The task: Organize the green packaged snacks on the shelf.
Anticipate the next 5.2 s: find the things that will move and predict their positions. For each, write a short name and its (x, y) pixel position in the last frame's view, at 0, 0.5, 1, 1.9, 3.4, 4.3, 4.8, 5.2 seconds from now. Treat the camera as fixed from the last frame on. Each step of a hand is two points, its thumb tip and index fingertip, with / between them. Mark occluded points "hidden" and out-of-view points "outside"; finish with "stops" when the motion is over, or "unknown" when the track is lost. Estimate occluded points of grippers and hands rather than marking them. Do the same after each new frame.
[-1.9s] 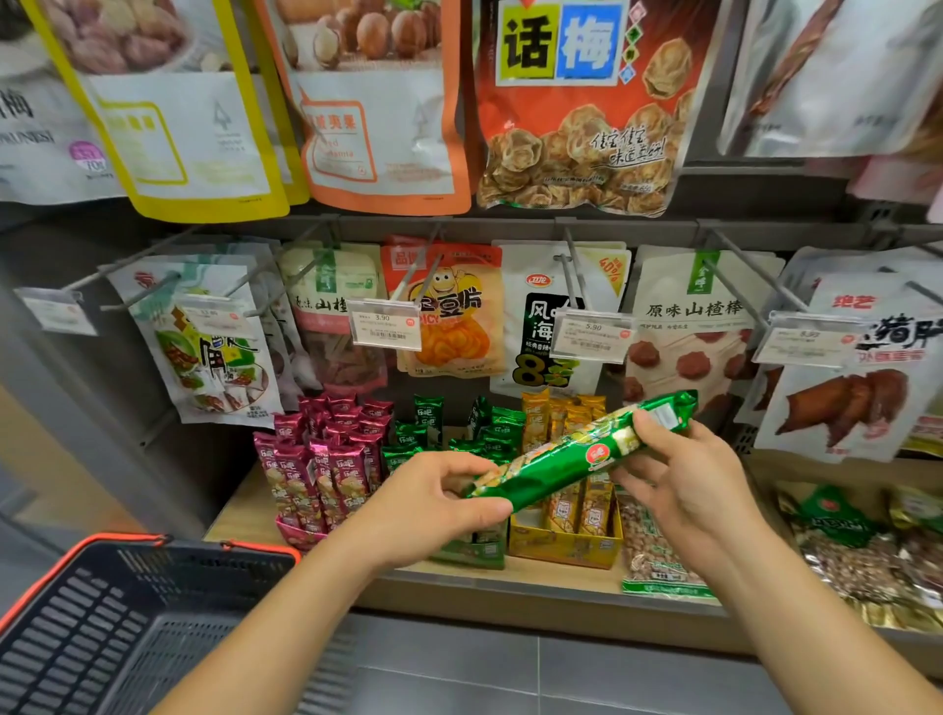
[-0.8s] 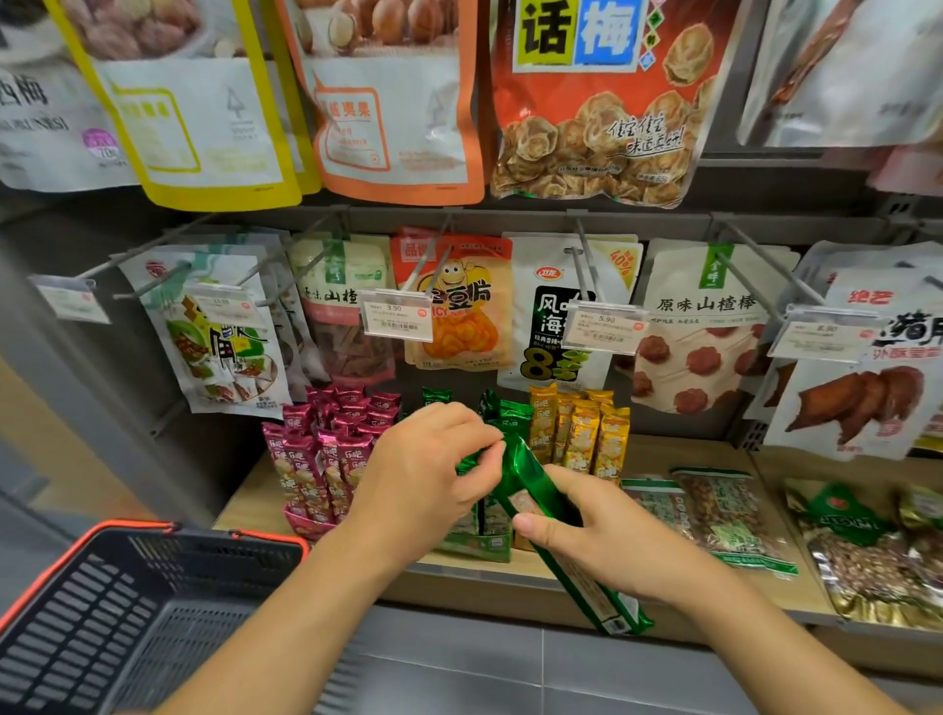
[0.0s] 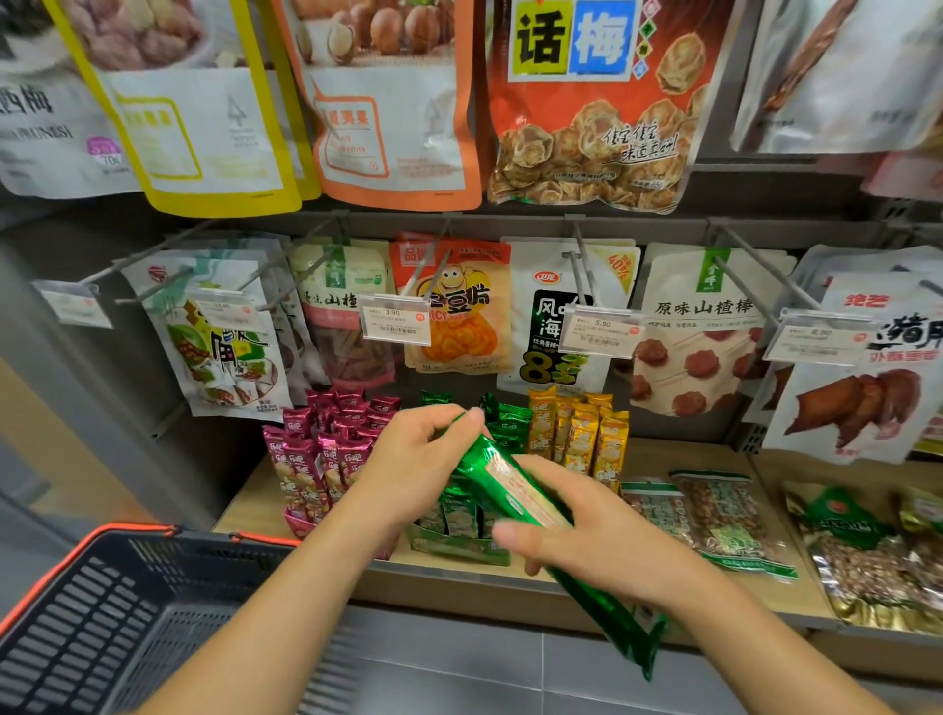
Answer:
long green snack packet: (553, 538) (528, 461) (537, 444) (560, 380) (478, 410) hidden hidden hidden
long green snack packet: hidden hidden hidden hidden hidden (576, 560) (573, 545) (546, 487)
left hand: (481, 407)/(490, 446) (442, 397)/(439, 409) (437, 410)/(429, 411) (465, 417)/(486, 408) (433, 403)/(439, 395) (481, 414)/(497, 417) (477, 419)/(489, 392) (511, 445)/(517, 435)
right hand: (491, 527)/(482, 467) (549, 462)/(528, 433) (570, 476)/(560, 423) (585, 421)/(577, 368) (476, 420)/(476, 369) (506, 453)/(482, 449) (514, 454)/(494, 446) (494, 492)/(498, 450)

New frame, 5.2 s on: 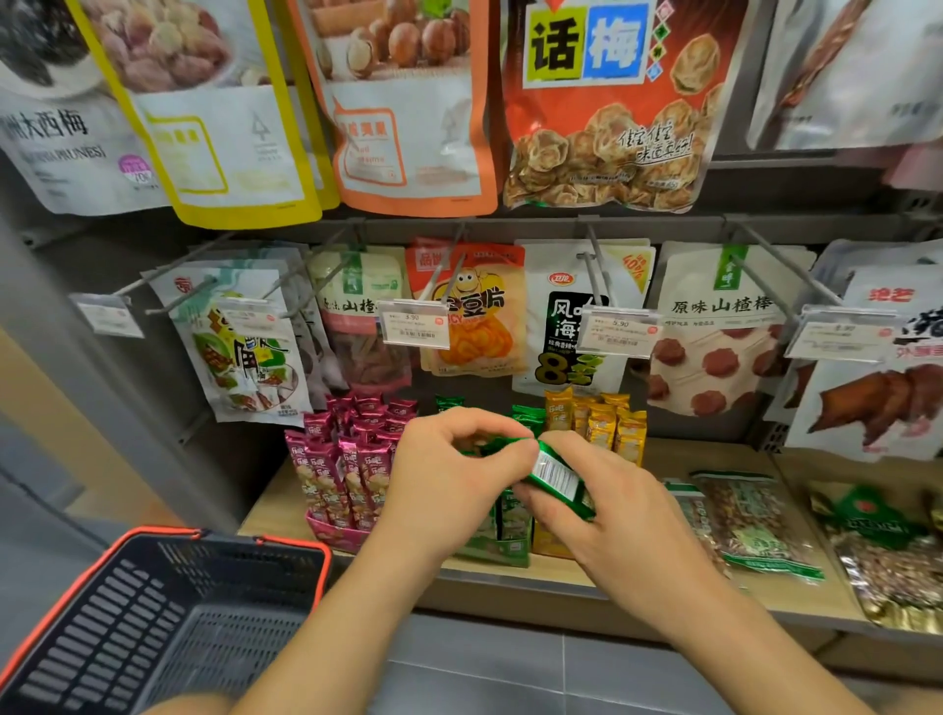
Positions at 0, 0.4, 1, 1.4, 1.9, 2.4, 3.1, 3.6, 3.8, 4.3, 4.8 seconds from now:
long green snack packet: (567, 486) (575, 497) (567, 540) (532, 504) (540, 506) (561, 508) (494, 449) (485, 453) (497, 448) (468, 504) (518, 514)
left hand: (532, 445)/(538, 435) (533, 456)/(530, 439) (470, 418)/(479, 438) (467, 394)/(464, 362) (471, 394)/(478, 375) (562, 458)/(541, 431) (434, 387)/(452, 399) (436, 392)/(442, 398) (443, 385)/(429, 381) (439, 434)/(433, 396) (451, 443)/(481, 419)
right hand: (516, 492)/(519, 451) (518, 502)/(517, 449) (507, 542)/(505, 453) (524, 524)/(511, 480) (529, 502)/(507, 466) (549, 463)/(512, 470) (563, 505)/(538, 476) (573, 534)/(565, 495) (588, 525)/(582, 476) (531, 565)/(520, 498) (501, 483)/(513, 422)

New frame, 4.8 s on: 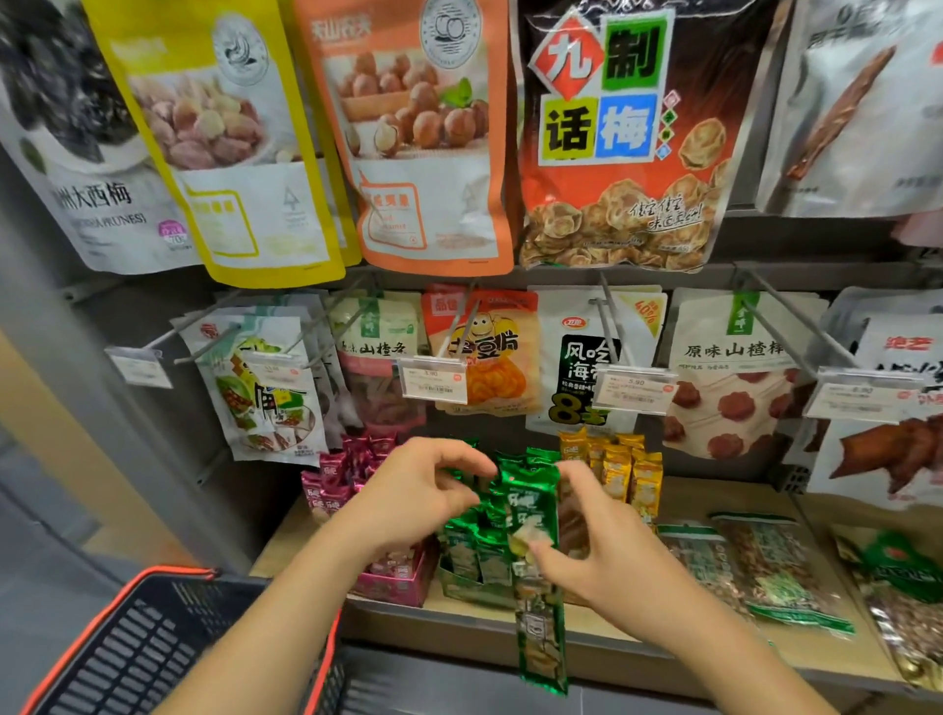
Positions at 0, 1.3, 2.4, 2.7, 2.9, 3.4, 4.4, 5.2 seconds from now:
long green snack packet: (536, 575) (501, 493) hidden hidden hidden hidden hidden hidden
long green snack packet: hidden hidden (511, 550) (565, 566) (579, 561) (568, 528) (544, 547) (546, 579)
left hand: (467, 495)/(498, 473) (468, 511)/(475, 482) (472, 419)/(475, 424) (485, 440)/(495, 438) (503, 466)/(509, 442) (524, 475)/(532, 465) (496, 443)/(498, 436) (581, 572)/(577, 536)
right hand: (518, 541)/(530, 479) (486, 468)/(493, 456) (481, 516)/(474, 456) (514, 530)/(517, 484) (527, 538)/(539, 486) (534, 552)/(543, 486) (551, 535)/(535, 548) (567, 502)/(547, 488)

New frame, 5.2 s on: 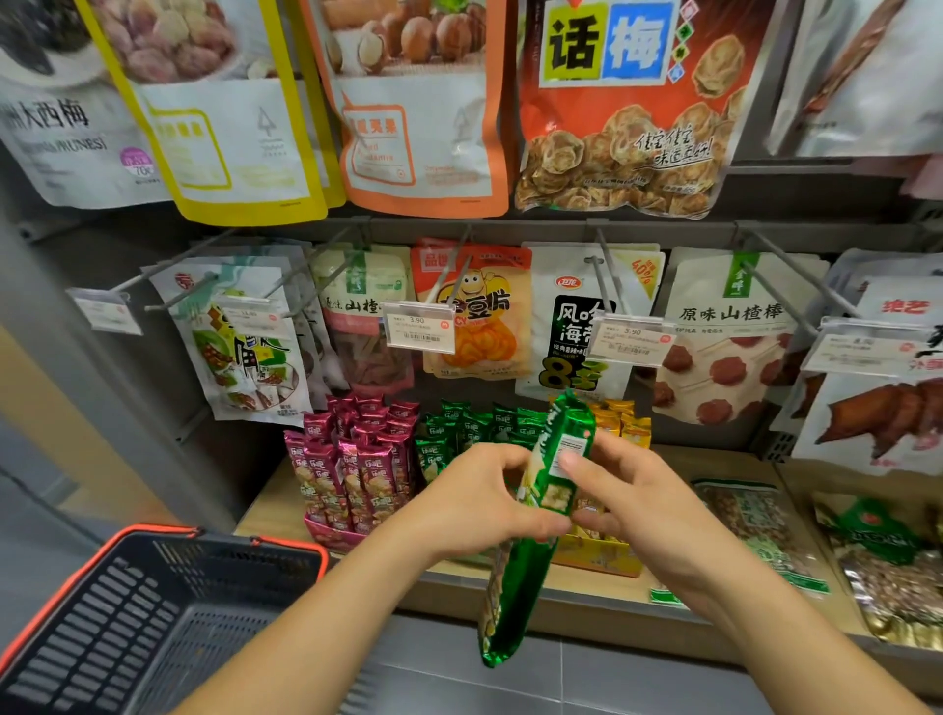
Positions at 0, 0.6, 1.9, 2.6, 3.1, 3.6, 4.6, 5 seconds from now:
long green snack packet: (533, 531) (586, 474) (607, 435) (555, 507) (497, 467) (381, 392) (476, 416) (474, 447)
left hand: (569, 524)/(566, 490) (556, 547)/(552, 514) (577, 492)/(532, 462) (472, 411)/(462, 410) (418, 382)/(421, 397) (333, 363)/(320, 335) (440, 438)/(445, 405) (420, 444)/(430, 430)
right hand: (557, 455)/(537, 441) (644, 402)/(621, 409) (604, 427)/(588, 426) (543, 528)/(518, 459) (542, 508)/(519, 497) (513, 491)/(501, 461) (453, 418)/(475, 372) (466, 433)/(466, 406)

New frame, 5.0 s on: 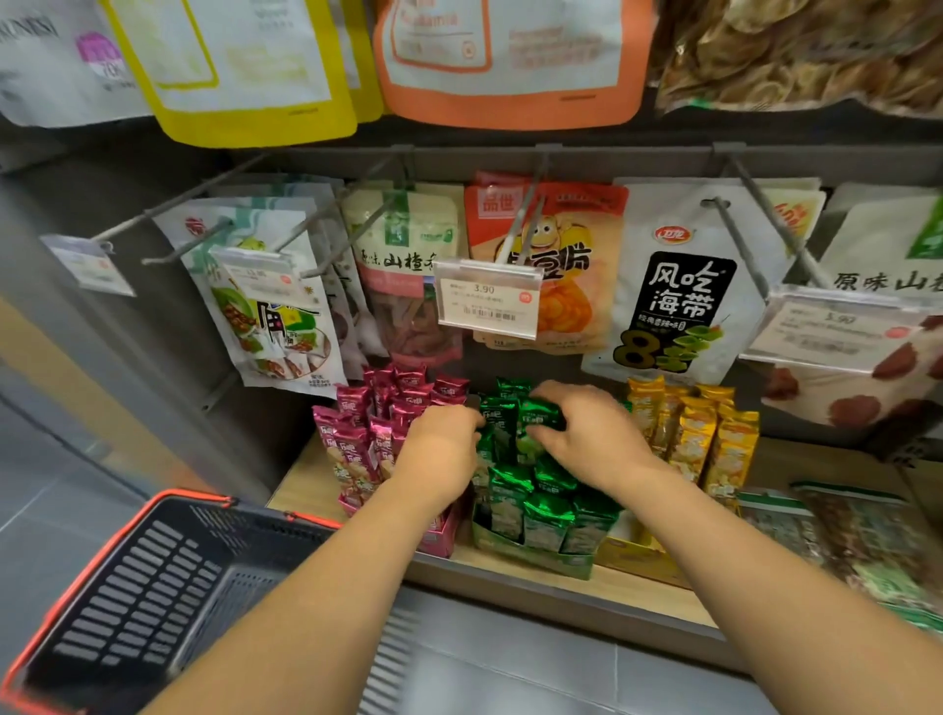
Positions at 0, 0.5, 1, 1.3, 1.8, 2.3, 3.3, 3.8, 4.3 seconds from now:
long green snack packet: hidden hidden (545, 597) outside (669, 550) (646, 565) (607, 524) (611, 587) (716, 508)
left hand: (469, 431)/(481, 414) (489, 455)/(506, 431) (526, 463)/(536, 451) (577, 502)/(584, 522) (636, 497)/(641, 483) (553, 435)/(571, 452) (614, 467)/(556, 406) (664, 554)/(643, 501) (664, 617)/(632, 561)
right hand: (526, 424)/(526, 389) (534, 438)/(539, 436) (544, 448)/(503, 436) (624, 567)/(548, 543) (603, 541)/(608, 535) (572, 569)/(582, 478) (568, 584)/(587, 516) (612, 517)/(589, 459) (802, 419)/(764, 445)

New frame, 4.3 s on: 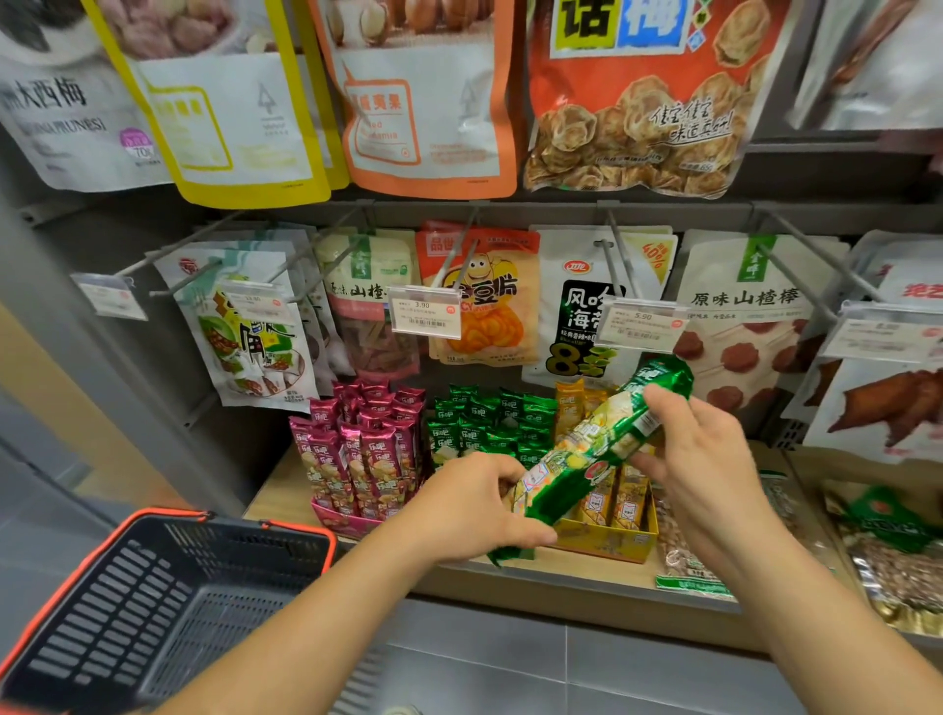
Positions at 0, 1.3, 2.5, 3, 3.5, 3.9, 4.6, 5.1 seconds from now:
long green snack packet: (592, 454) (508, 465) (517, 454) (458, 420) (459, 467) hidden hidden hidden
long green snack packet: hidden hidden hidden hidden hidden hidden (392, 460) (485, 507)
left hand: (560, 535)/(542, 503) (382, 391)/(426, 377) (410, 458)/(436, 446) (408, 472)/(415, 454) (427, 447)/(445, 434) (436, 445)/(443, 411) (362, 381)/(363, 372) (412, 370)/(417, 375)
right hand: (640, 386)/(619, 406) (568, 477)/(543, 488) (602, 421)/(578, 415) (471, 402)/(467, 333) (482, 454)/(447, 425) (444, 467)/(449, 446) (465, 426)/(465, 390) (474, 497)/(452, 483)

